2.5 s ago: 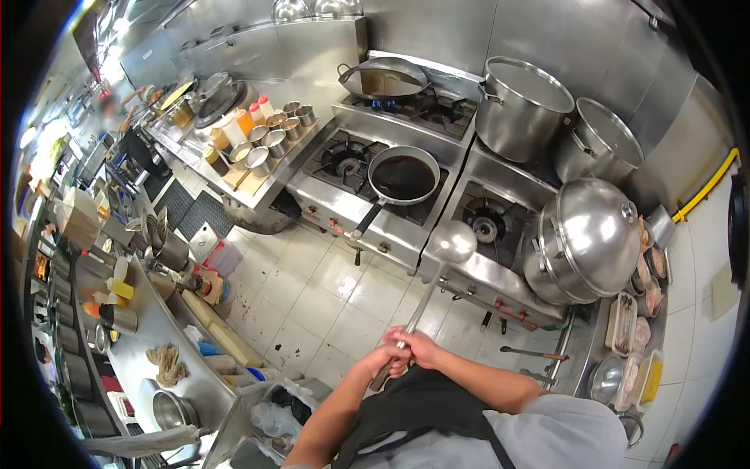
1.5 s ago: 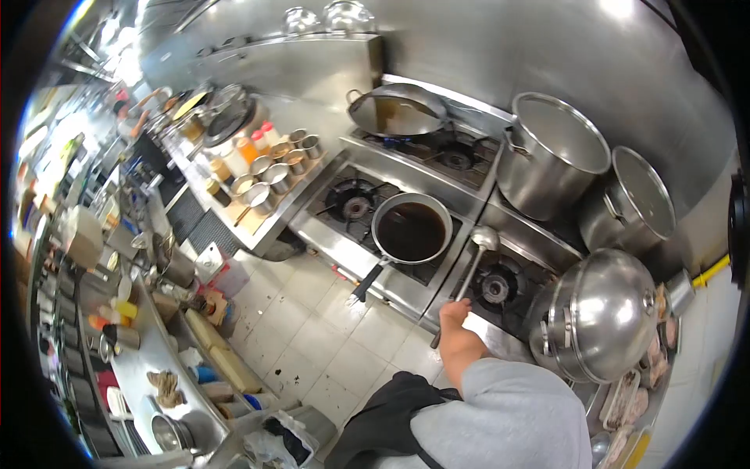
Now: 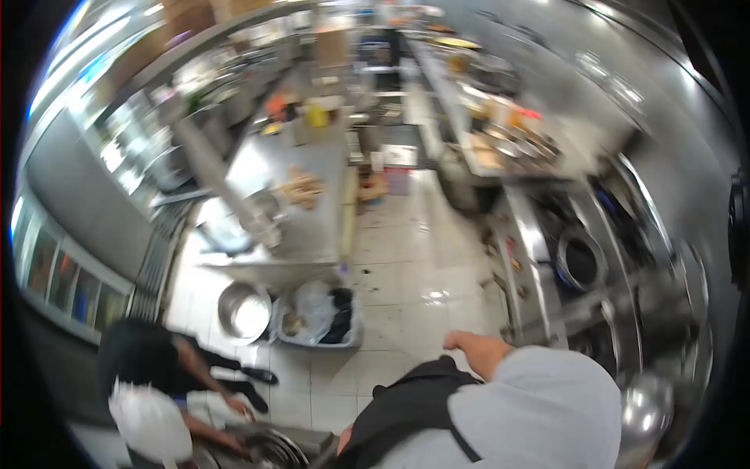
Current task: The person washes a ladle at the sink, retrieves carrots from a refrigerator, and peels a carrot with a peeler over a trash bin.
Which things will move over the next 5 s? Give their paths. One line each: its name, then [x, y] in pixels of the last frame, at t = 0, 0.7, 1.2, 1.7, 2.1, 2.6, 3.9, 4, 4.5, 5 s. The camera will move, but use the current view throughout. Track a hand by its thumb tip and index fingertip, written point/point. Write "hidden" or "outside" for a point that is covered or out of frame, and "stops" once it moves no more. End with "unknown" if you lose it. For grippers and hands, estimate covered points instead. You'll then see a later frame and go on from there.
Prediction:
left hand: [355, 424]/[356, 425] [289, 412]/[290, 416] [280, 411]/[281, 414] [330, 441]/[330, 444] [320, 434]/[322, 437] [317, 436]/[322, 439] [212, 395]/[217, 397] [197, 388]/[202, 391] [174, 332]/[177, 334] [167, 348]/[168, 352]
right hand: [445, 348]/[446, 349] [431, 355]/[432, 356] [418, 348]/[424, 349] [425, 345]/[427, 347] [403, 348]/[411, 348] [357, 339]/[364, 336] [264, 330]/[272, 327] [258, 327]/[266, 324] [240, 323]/[247, 323] [152, 290]/[157, 290]

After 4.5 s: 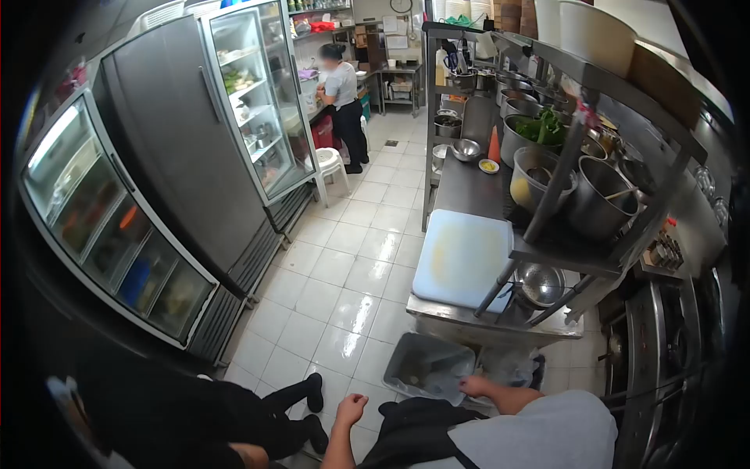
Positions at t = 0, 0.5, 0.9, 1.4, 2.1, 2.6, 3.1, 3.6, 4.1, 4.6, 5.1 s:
glass refrigerator door: [265, 103] [265, 103] [265, 103] [265, 103] [265, 103] [256, 90] [249, 105] [212, 163] [218, 209] [247, 175] [247, 175]
left hand: [365, 398]/[361, 398] [304, 397]/[299, 400] [269, 327]/[265, 330] [290, 268]/[288, 273] [284, 178]/[282, 182] [302, 71]/[295, 72] [299, 84]/[293, 84] [230, 119]/[221, 122] [219, 151]/[213, 158] [299, 188]/[301, 189] [271, 185]/[272, 191]
right hand: [458, 388]/[460, 387] [326, 331]/[329, 331] [361, 316]/[365, 320] [364, 243]/[371, 245] [396, 254]/[401, 260] [399, 206]/[400, 208] [379, 151]/[382, 153] [310, 167]/[312, 169] [268, 175]/[267, 176] [260, 182]/[258, 179] [270, 171]/[268, 171]

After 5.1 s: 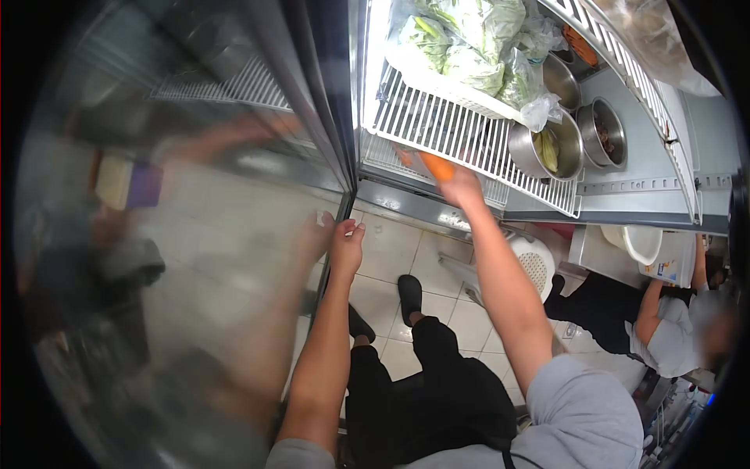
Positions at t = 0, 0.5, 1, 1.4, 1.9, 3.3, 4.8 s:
short thick carrot: [437, 166] [380, 288] [361, 316] [364, 274] hidden [368, 330] [371, 307]
large fat carrot: hidden hidden hidden [437, 189] [377, 262] [370, 305] [372, 278]
clear plastic bag of carrots: [428, 163] [441, 171] [438, 173] [442, 174] [442, 174] [447, 173] [443, 181]
left hand: [360, 224]/[354, 223] [391, 280]/[386, 280] [372, 308]/[366, 309] [369, 264]/[358, 249] [370, 260]/[382, 253] [368, 301]/[372, 300] [364, 273]/[379, 269]
right hand: [436, 187]/[449, 173] [433, 160]/[433, 157] [402, 148]/[407, 136] [442, 206]/[457, 206] [391, 290]/[395, 299] [396, 146]/[402, 125] [454, 193]/[444, 198]

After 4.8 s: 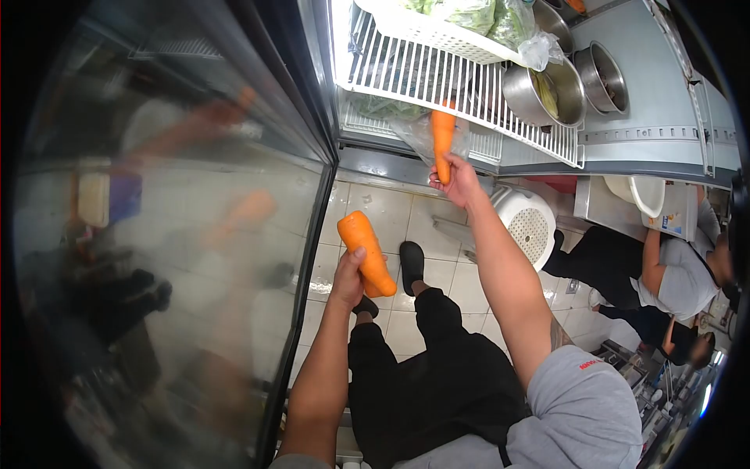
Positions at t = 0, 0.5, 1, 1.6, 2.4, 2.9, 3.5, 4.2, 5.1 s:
short thick carrot: [369, 285] [374, 238] [380, 251] [399, 275] [410, 323] [414, 338] [402, 337] [399, 338] [389, 331]
large fat carrot: [367, 252] [346, 238] [347, 249] [364, 271] [387, 311] [453, 147] [416, 84] hidden [421, 118]
long tapered carrot: [443, 141] [392, 225] [409, 234] [429, 275] [438, 328] [440, 350] [428, 347] [425, 348] [414, 340]
clear plastic bag of carrots: [434, 132] [434, 132] [434, 132] [434, 132] [434, 132] [434, 132] [443, 130] [442, 110] [425, 118]
left hand: [357, 248]/[373, 241] [324, 237]/[362, 220] [319, 245]/[367, 233] [334, 265]/[390, 262] [362, 287]/[415, 279] [369, 330]/[420, 333] [357, 330]/[407, 331] [357, 330]/[406, 332] [349, 325]/[397, 328]
right hand: [445, 150]/[435, 156] [400, 247]/[404, 253] [404, 280]/[408, 238] [443, 239]/[440, 213] [413, 292]/[375, 284] [448, 158]/[446, 154] [394, 78]/[418, 64] [426, 80]/[436, 66] [421, 73]/[429, 62]

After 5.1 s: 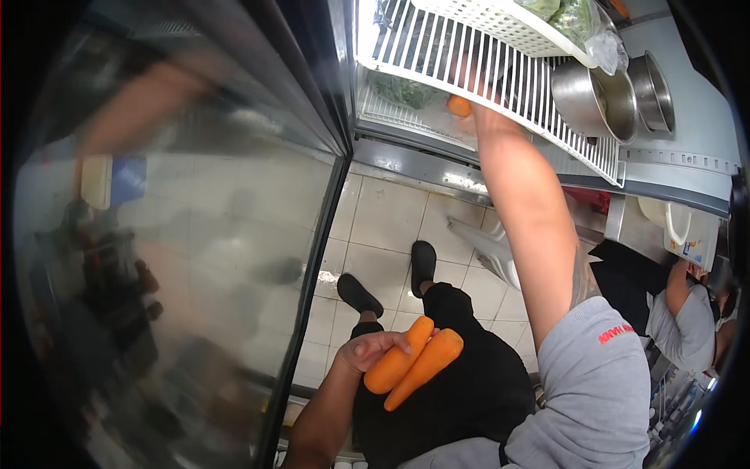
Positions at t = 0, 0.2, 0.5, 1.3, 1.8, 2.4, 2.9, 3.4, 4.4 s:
short thick carrot: [398, 355] [398, 352] [398, 351] [399, 353] [397, 350] [402, 349] [395, 348] [382, 341] [384, 342]
long tapered carrot: [425, 367] [425, 364] [426, 361] [428, 367] [426, 362] [431, 360] [422, 359] [408, 349] [414, 354]
left hand: [354, 346]/[407, 351] [353, 343]/[405, 348] [353, 341]/[406, 345] [355, 338]/[408, 345] [350, 336]/[403, 345] [356, 337]/[410, 343] [351, 337]/[403, 344] [338, 330]/[391, 336] [335, 330]/[389, 334]
right hand: [451, 61]/[461, 50] [455, 61]/[465, 52] [457, 61]/[468, 53] [482, 110]/[472, 109] [452, 77]/[459, 64] [451, 84]/[451, 68] [442, 78]/[448, 59] [449, 71]/[453, 51] [485, 101]/[477, 102]

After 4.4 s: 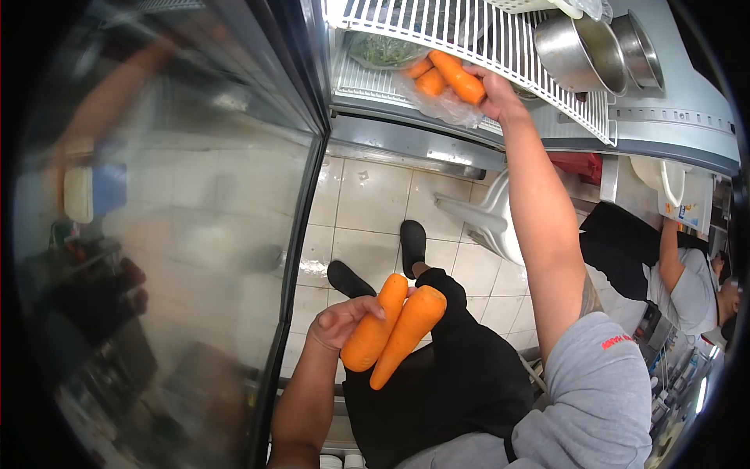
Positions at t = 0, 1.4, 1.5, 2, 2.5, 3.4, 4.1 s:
short thick carrot: [375, 324] outside outside outside outside outside outside
long tapered carrot: [409, 334] outside outside outside outside outside outside
small carrot: [457, 77] hidden hidden [346, 436] [269, 399] outside outside
left hand: [318, 314]/[380, 315] outside outside outside outside outside unknown
right hand: [464, 66]/[456, 68] [383, 454]/[371, 442] [416, 444]/[407, 427] [362, 454]/[355, 438] [276, 418]/[272, 404] outside outside

